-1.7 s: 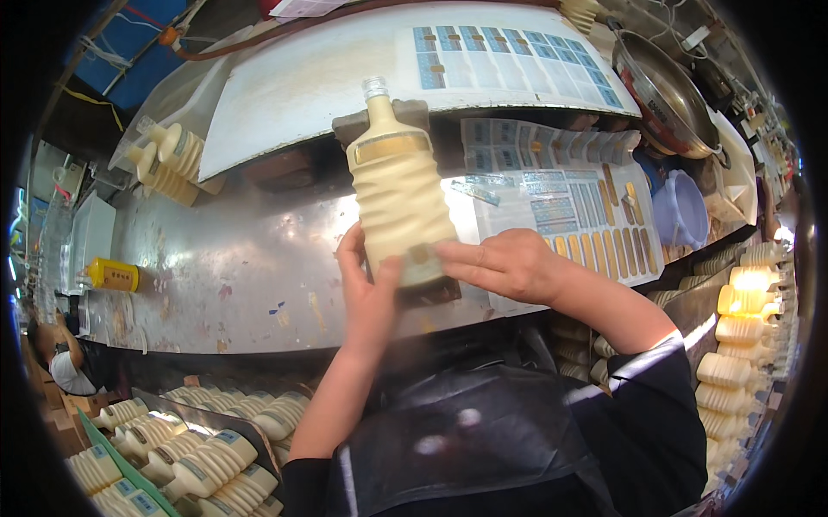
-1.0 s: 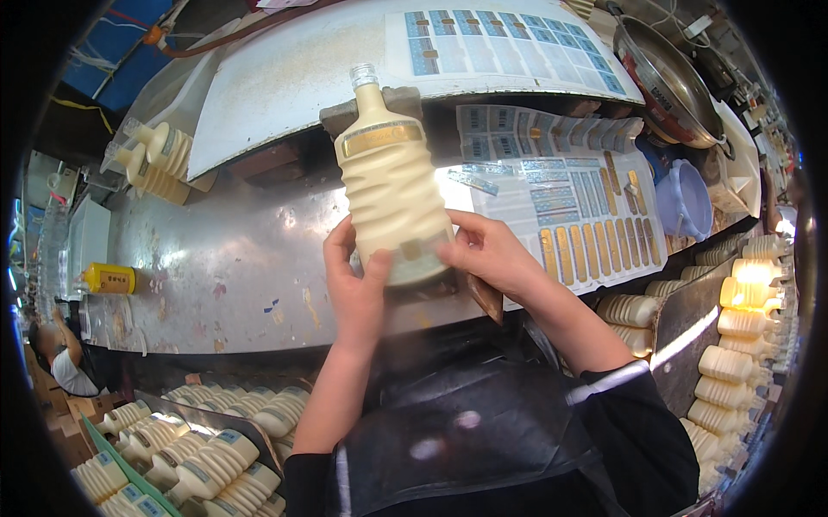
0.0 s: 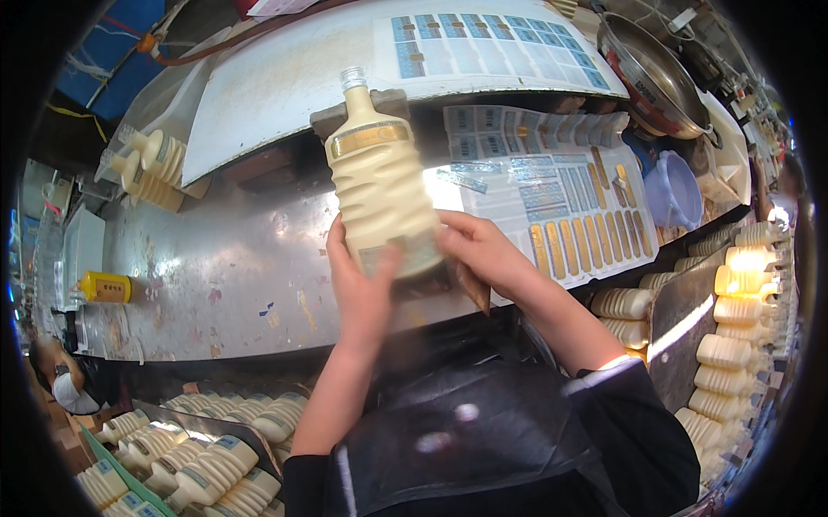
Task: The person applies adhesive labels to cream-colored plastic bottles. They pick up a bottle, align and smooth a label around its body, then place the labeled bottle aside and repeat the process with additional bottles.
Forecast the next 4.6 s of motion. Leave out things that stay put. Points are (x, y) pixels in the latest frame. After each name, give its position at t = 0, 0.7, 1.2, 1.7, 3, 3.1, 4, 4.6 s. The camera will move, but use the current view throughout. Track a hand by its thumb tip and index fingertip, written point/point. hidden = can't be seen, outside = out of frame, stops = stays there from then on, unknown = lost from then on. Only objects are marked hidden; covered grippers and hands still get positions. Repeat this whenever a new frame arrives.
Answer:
left hand: (384, 242)/(343, 215) (382, 246)/(343, 216) (386, 247)/(345, 218) (382, 246)/(347, 218) (369, 244)/(340, 216) (350, 249)/(337, 218) (366, 249)/(344, 220) (361, 245)/(346, 216)

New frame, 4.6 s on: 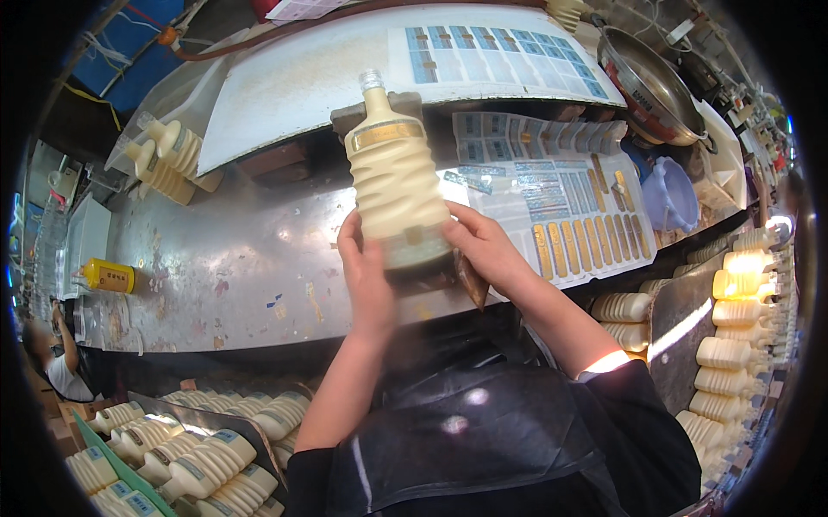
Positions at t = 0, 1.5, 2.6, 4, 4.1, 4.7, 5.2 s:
brown scraper card: (472, 280) (473, 246) (474, 243) (437, 212) (441, 214) (466, 200) (454, 205)
blue label with gold seal: (413, 238) (419, 237) (431, 239) (410, 252) (408, 250) (413, 238) (415, 240)
left hand: (374, 236)/(358, 211) (387, 238)/(365, 210) (431, 262)/(385, 219) (406, 267)/(370, 224) (400, 269)/(366, 225) (382, 243)/(357, 221) (381, 241)/(364, 220)
right hand: (438, 225)/(433, 203) (473, 232)/(481, 218) (474, 236)/(478, 211) (443, 206)/(446, 176) (451, 208)/(454, 179) (468, 193)/(471, 173) (465, 196)/(468, 175)

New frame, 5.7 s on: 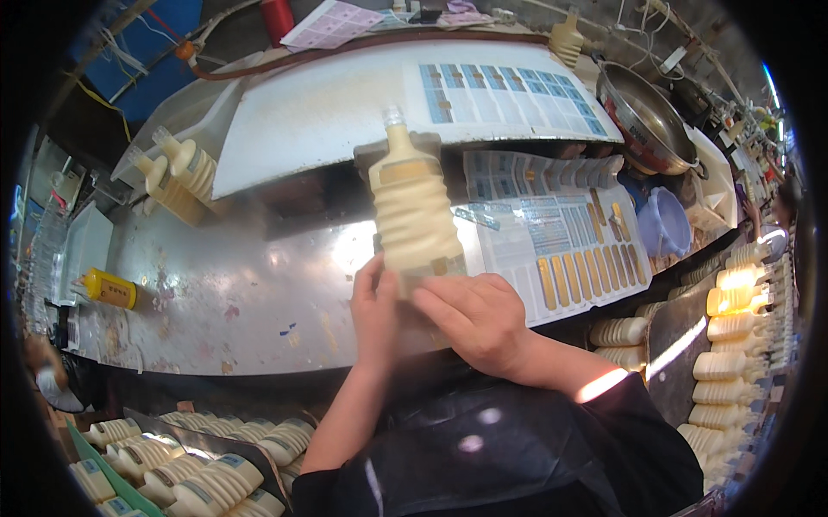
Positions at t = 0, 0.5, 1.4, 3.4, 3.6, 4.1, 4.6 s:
cream ribbed bottle: (414, 216) (413, 220) (416, 257) (155, 203) stops
cream ribbed bottle: hidden hidden hidden (722, 374) (717, 369) (719, 354) (558, 279)
brown scraper card: (468, 255) (470, 272) (481, 299) (732, 396) (733, 385) (726, 359) (659, 272)
left hand: (387, 272)/(389, 257) (423, 300)/(385, 256) (415, 217)/(401, 194) (129, 145)/(129, 134) (162, 127)/(166, 114) (304, 151)/(306, 138) (550, 311)/(551, 230)
right hand: (435, 319)/(423, 299) (475, 264)/(480, 242) (448, 290)/(446, 227) (751, 370)/(761, 384) (751, 365)/(762, 380) (748, 334)/(755, 340) (663, 192)/(632, 171)

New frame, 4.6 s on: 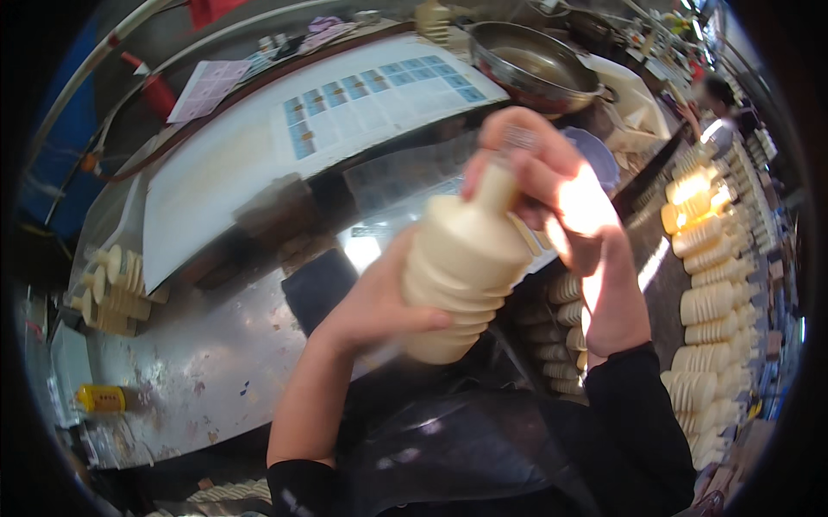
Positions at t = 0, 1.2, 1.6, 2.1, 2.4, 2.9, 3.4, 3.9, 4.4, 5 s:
cream ribbed bottle: (463, 271) (310, 254) (306, 248) stops
brown scraper card: (559, 239) hidden (498, 344) (426, 302) (368, 258) (346, 246) (361, 247) (354, 255) (364, 240) (358, 254)
gold strip label: hidden (467, 281) (466, 291) (370, 260) (299, 236) stops
left hand: (448, 314)/(440, 225) (336, 305)/(290, 272) (444, 322)/(439, 294) (350, 266)/(348, 254) (273, 236)/(269, 240) (272, 246)/(267, 251) (271, 247)/(266, 252) unknown
right hand: (529, 149)/(497, 136) (477, 317)/(473, 293) (475, 312)/(472, 308) (382, 262)/(369, 236) (323, 215)/(329, 224) (311, 204)/(326, 209) (315, 208)/(323, 205) (309, 216)/(323, 209) (318, 202)/(317, 200) (309, 216)/(311, 210)

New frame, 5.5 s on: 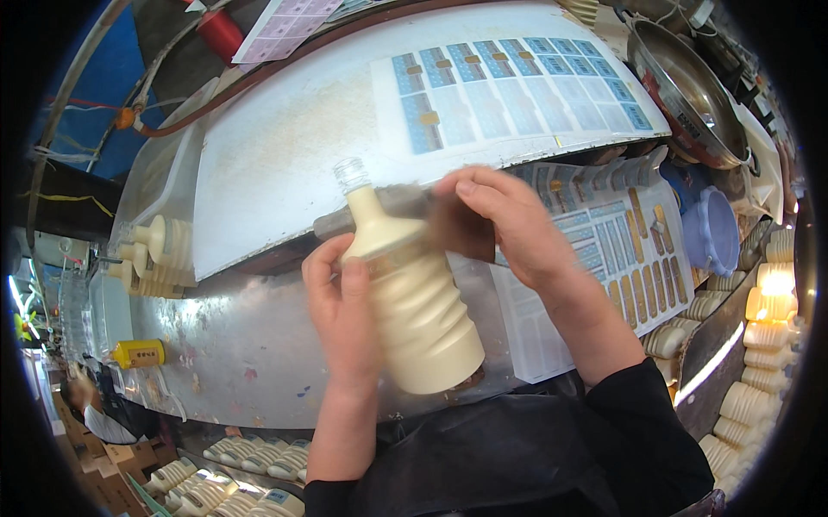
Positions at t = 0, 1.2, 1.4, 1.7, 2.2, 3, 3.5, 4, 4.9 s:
brown scraper card: (461, 227) (471, 295) (474, 294) (475, 292) (486, 286) (493, 255) (357, 270) (377, 245) (411, 204)
gold strip label: (395, 257) (398, 259) (400, 259) (407, 258) (416, 253) (414, 252) (431, 242) (420, 248) (396, 258)
left hand: (366, 261)/(351, 241) (350, 252)/(365, 241) (350, 252)/(365, 238) (370, 259)/(376, 240) (384, 265)/(376, 240) (367, 258)/(377, 241) (347, 264)/(369, 243) (331, 269)/(368, 244) (351, 248)/(368, 241)
right hand: (449, 196)/(432, 188) (423, 234)/(418, 223) (427, 232)/(422, 221) (431, 231)/(425, 220) (443, 226)/(438, 215) (477, 212)/(467, 199) (380, 331)/(346, 308) (382, 344)/(354, 325) (423, 210)/(420, 167)

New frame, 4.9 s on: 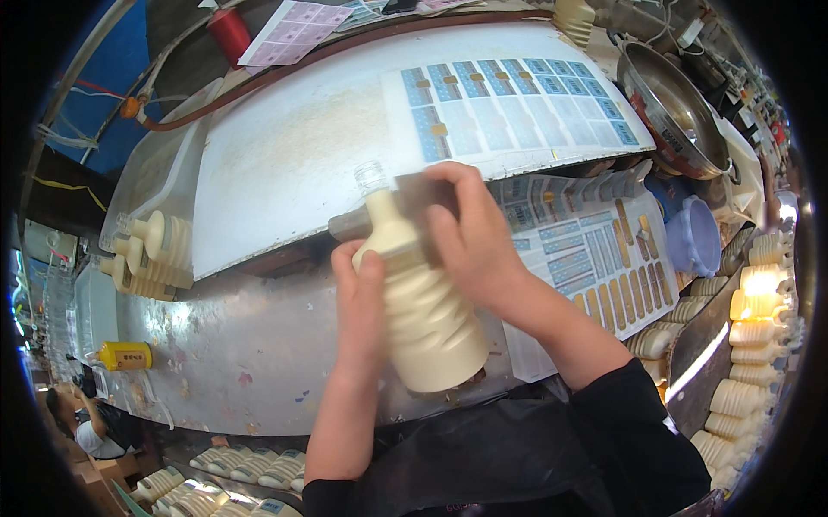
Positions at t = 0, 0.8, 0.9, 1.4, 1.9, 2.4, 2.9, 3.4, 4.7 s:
brown scraper card: (423, 207) (446, 193) (427, 210) (417, 201) (408, 192) (377, 202) (404, 196) (475, 178) hidden
gold strip label: (402, 260) (397, 262) (393, 264) (396, 261) (398, 258) (379, 261) (395, 251) (399, 254) (399, 243)
left hand: (360, 249)/(374, 244) (343, 264)/(375, 248) (341, 265)/(386, 247) (337, 272)/(380, 238) (363, 258)/(387, 241) (348, 260)/(379, 244) (368, 251)/(389, 236) (347, 264)/(377, 249) (421, 350)/(377, 314)
right hand: (434, 213)/(432, 173) (451, 199)/(445, 162) (444, 205)/(435, 167) (352, 242)/(346, 211) (424, 206)/(416, 170) (391, 216)/(382, 178) (422, 208)/(414, 172) (474, 155)/(461, 150) (497, 362)/(480, 360)

